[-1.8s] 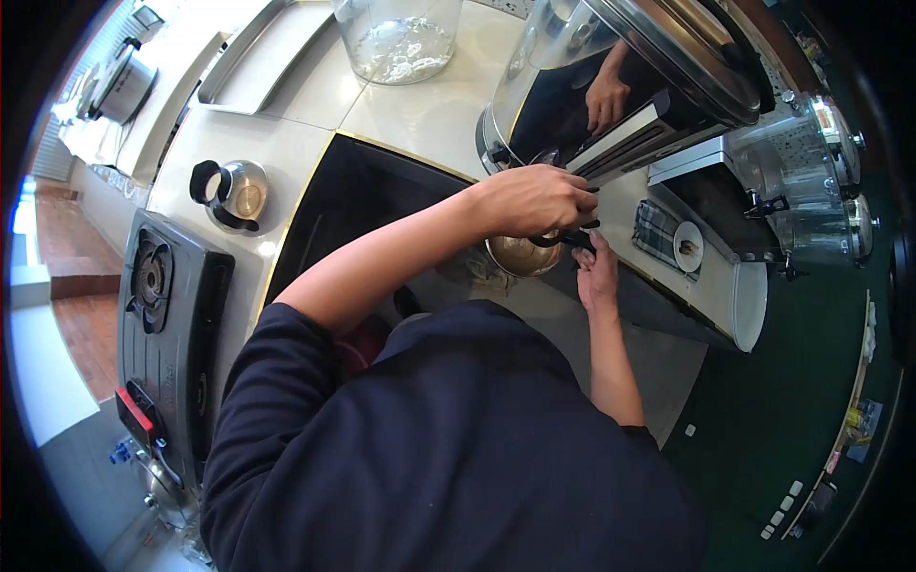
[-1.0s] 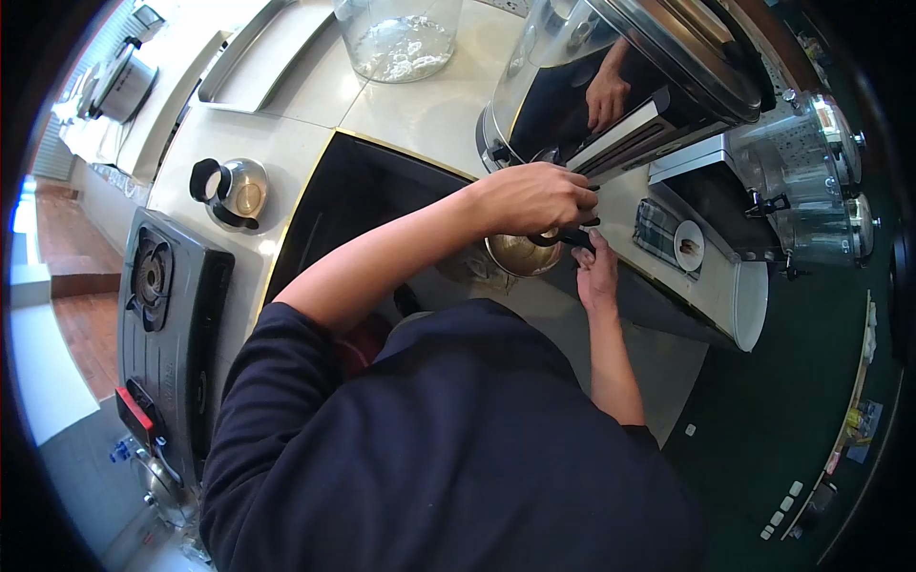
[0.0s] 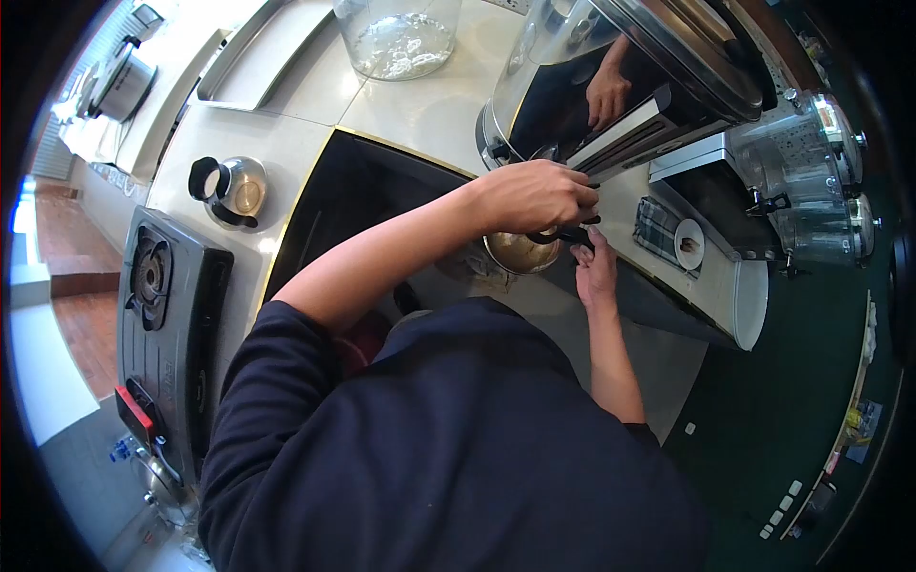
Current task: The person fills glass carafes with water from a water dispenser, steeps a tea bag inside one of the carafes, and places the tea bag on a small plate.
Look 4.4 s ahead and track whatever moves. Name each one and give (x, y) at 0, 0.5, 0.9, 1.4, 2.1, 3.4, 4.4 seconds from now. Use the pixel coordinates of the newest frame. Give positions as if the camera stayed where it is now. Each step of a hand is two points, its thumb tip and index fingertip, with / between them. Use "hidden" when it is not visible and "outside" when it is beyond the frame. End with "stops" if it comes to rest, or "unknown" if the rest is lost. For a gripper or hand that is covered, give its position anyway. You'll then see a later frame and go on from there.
glass carafe with black handle: (524, 246) (524, 245) (524, 245) (523, 245) (522, 245) (516, 251) (433, 187)
left hand: (567, 222)/(586, 212) (564, 225)/(585, 212) (568, 223)/(584, 212) (564, 224)/(586, 211) (566, 224)/(588, 212) (485, 189)/(486, 201) (341, 203)/(367, 217)
right hand: (592, 228)/(589, 230) (591, 228)/(592, 231) (591, 228)/(589, 228) (590, 229)/(589, 236) (589, 230)/(589, 237) (574, 249)/(578, 270) (513, 168)/(515, 188)

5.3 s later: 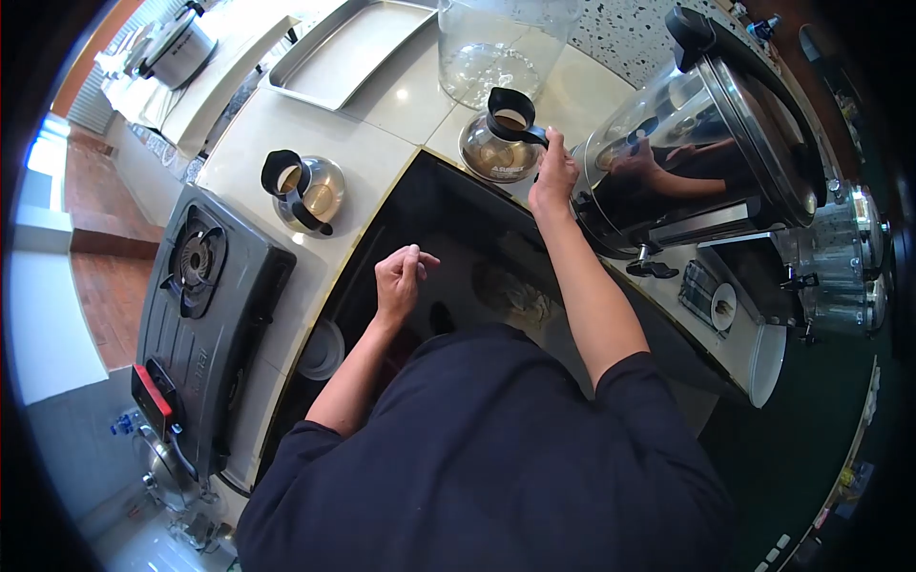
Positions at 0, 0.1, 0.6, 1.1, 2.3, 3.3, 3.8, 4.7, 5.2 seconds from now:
glass carafe with black handle: (306, 192) (306, 192) (306, 192) (306, 188) (511, 275) (587, 293) stops
left hand: (414, 246)/(432, 262) (409, 246)/(425, 257) (343, 236)/(321, 236) (306, 202)/(320, 205) (487, 255)/(477, 277) (598, 264)/(580, 269) (597, 252)/(584, 256) (600, 253)/(588, 253) (600, 253)/(590, 251)
right hand: (554, 129)/(541, 142) (552, 126)/(539, 141) (554, 123)/(533, 135) (553, 129)/(553, 139) (645, 303)/(642, 296) (664, 282)/(673, 264) (666, 286)/(665, 270) (650, 298)/(650, 294) (654, 295)/(653, 288)

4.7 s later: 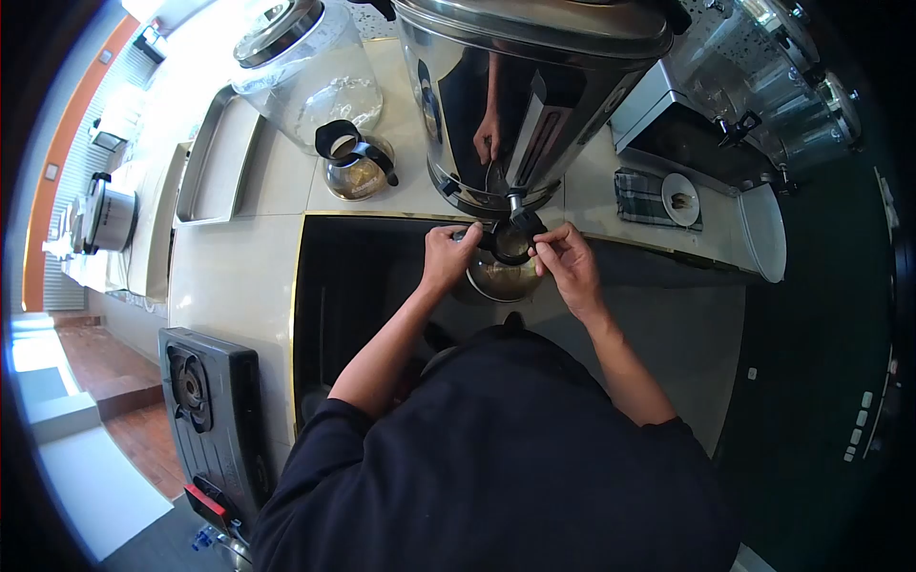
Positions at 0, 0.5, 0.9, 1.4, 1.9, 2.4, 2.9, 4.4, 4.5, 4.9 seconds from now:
right hand: (538, 246)/(538, 241) (541, 242)/(539, 234) (548, 235)/(546, 213) (572, 226)/(555, 210) (595, 263)/(577, 259) (590, 278)/(577, 276) (588, 282)/(577, 281) (582, 328)/(591, 317) stops

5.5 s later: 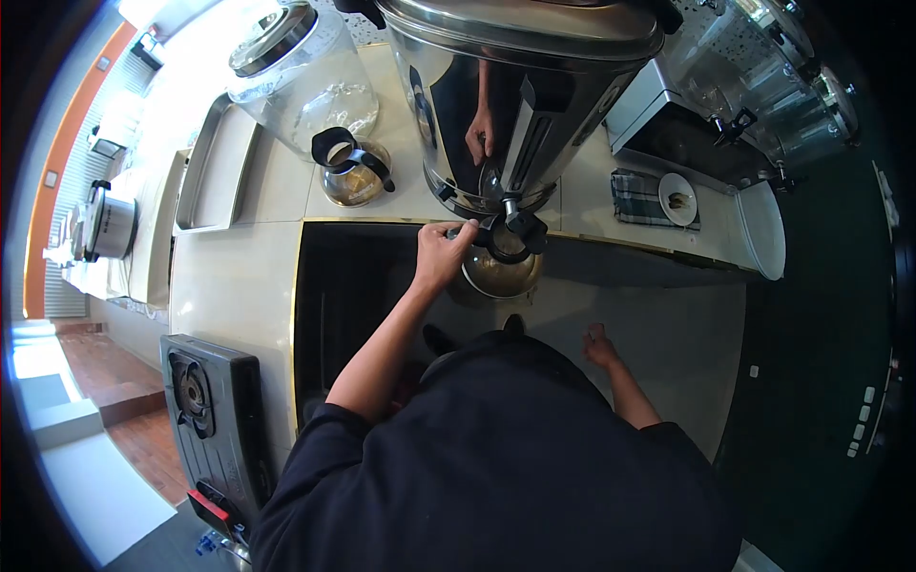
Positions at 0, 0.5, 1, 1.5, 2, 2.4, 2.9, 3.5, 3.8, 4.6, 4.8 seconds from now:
right hand: (582, 333)/(590, 327) (580, 328)/(585, 322) (556, 270)/(557, 254) (544, 266)/(547, 241) stops

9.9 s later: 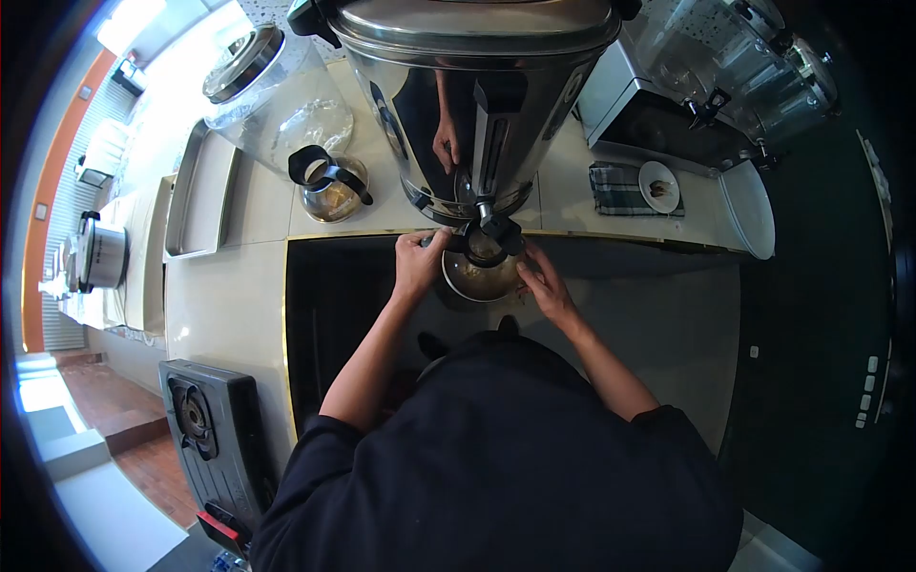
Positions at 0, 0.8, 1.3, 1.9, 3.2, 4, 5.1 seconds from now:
left hand: (447, 230)/(448, 238) (447, 228)/(449, 234) (447, 229)/(449, 239) (446, 230)/(450, 238) (446, 231)/(451, 239) (447, 232)/(450, 243) (444, 255)/(441, 269)
right hand: (521, 267)/(524, 239) (520, 267)/(523, 239) (521, 266)/(524, 240) (542, 245)/(544, 217) (513, 260)/(509, 239) (531, 253)/(512, 240) (660, 210)/(666, 210)

